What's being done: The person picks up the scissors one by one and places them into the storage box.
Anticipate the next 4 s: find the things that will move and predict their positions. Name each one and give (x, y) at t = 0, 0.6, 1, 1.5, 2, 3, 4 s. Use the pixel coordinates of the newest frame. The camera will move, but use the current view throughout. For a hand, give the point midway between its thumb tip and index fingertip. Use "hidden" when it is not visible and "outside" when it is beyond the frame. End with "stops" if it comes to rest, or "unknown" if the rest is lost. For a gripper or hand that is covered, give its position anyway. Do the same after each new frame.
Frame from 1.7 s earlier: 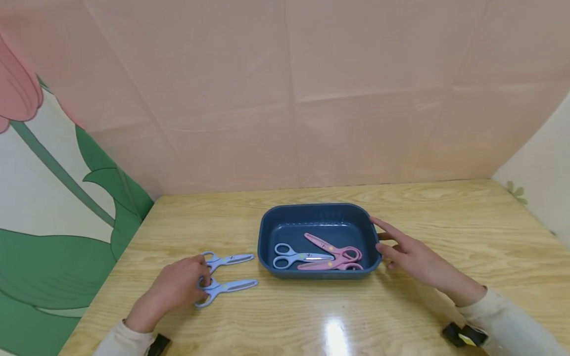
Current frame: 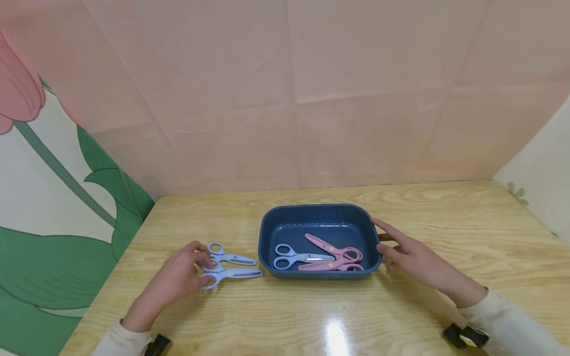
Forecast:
left hand: (222, 277) (222, 271) (224, 270) (230, 270) (234, 274) (231, 271) (223, 265)

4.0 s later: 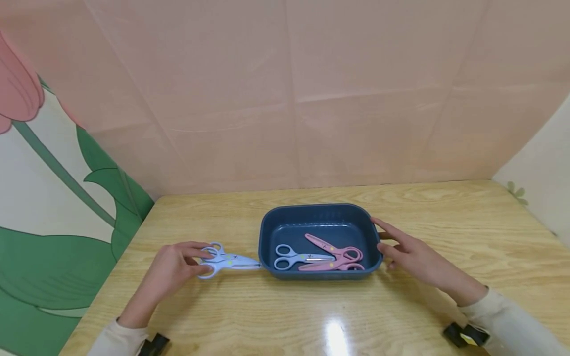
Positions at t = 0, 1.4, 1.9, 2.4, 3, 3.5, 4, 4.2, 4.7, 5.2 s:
light blue plastic scissors: (225, 264) (219, 255) (221, 254) (224, 253) (238, 248) (246, 245) (254, 240) (255, 238) (260, 238) (265, 237)
left hand: (223, 265) (214, 255) (217, 255) (220, 255) (235, 248) (244, 245) (252, 242) (254, 241) (260, 240) (264, 237)

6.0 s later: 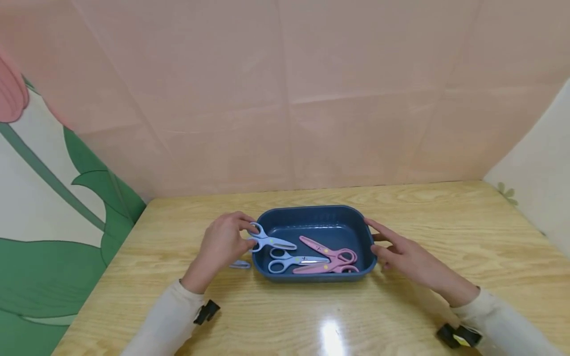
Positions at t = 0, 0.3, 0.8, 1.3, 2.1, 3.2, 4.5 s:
light blue plastic scissors: (268, 240) (271, 239) (277, 239) (282, 239) (289, 240) (294, 240) (294, 243)
left hand: (268, 240) (271, 238) (276, 238) (281, 239) (287, 239) (291, 240) (261, 227)

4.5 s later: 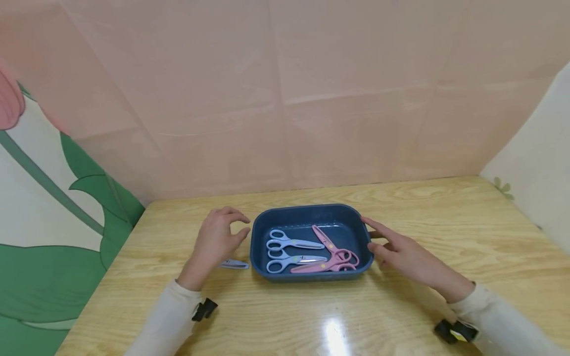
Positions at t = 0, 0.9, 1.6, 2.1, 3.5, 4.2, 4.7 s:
left hand: (259, 227) (227, 245) (219, 258) (217, 260) (219, 262) (220, 258) (221, 258)

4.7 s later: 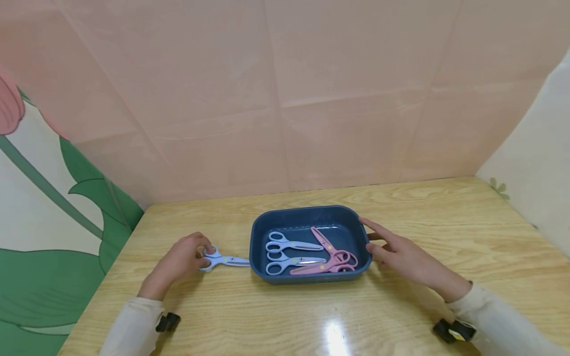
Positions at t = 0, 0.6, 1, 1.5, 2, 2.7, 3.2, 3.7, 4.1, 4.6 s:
light blue scissors with metal blades: (222, 259) (223, 260) (224, 260) (224, 262) (225, 260) (226, 262) (219, 257) (211, 245) (213, 241) (220, 243)
left hand: (221, 260) (223, 260) (224, 258) (224, 258) (226, 260) (226, 261) (218, 255) (209, 245) (210, 243) (217, 241)

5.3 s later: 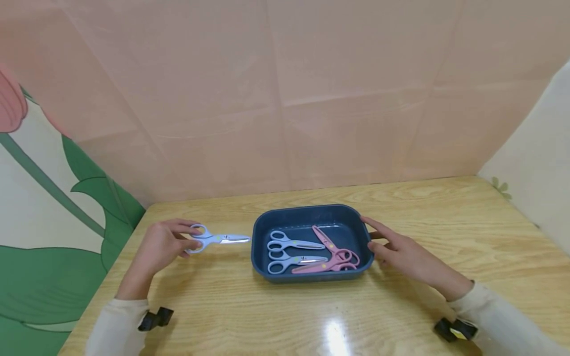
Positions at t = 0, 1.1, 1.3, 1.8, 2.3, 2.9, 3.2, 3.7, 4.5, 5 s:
light blue scissors with metal blades: (216, 238) (223, 239) (228, 240) (238, 241) (248, 240) (258, 241) (267, 242) (275, 246) (281, 247) (283, 248)
left hand: (212, 236) (221, 241) (226, 242) (234, 244) (244, 240) (256, 240) (264, 241) (273, 245) (278, 248) (281, 248)

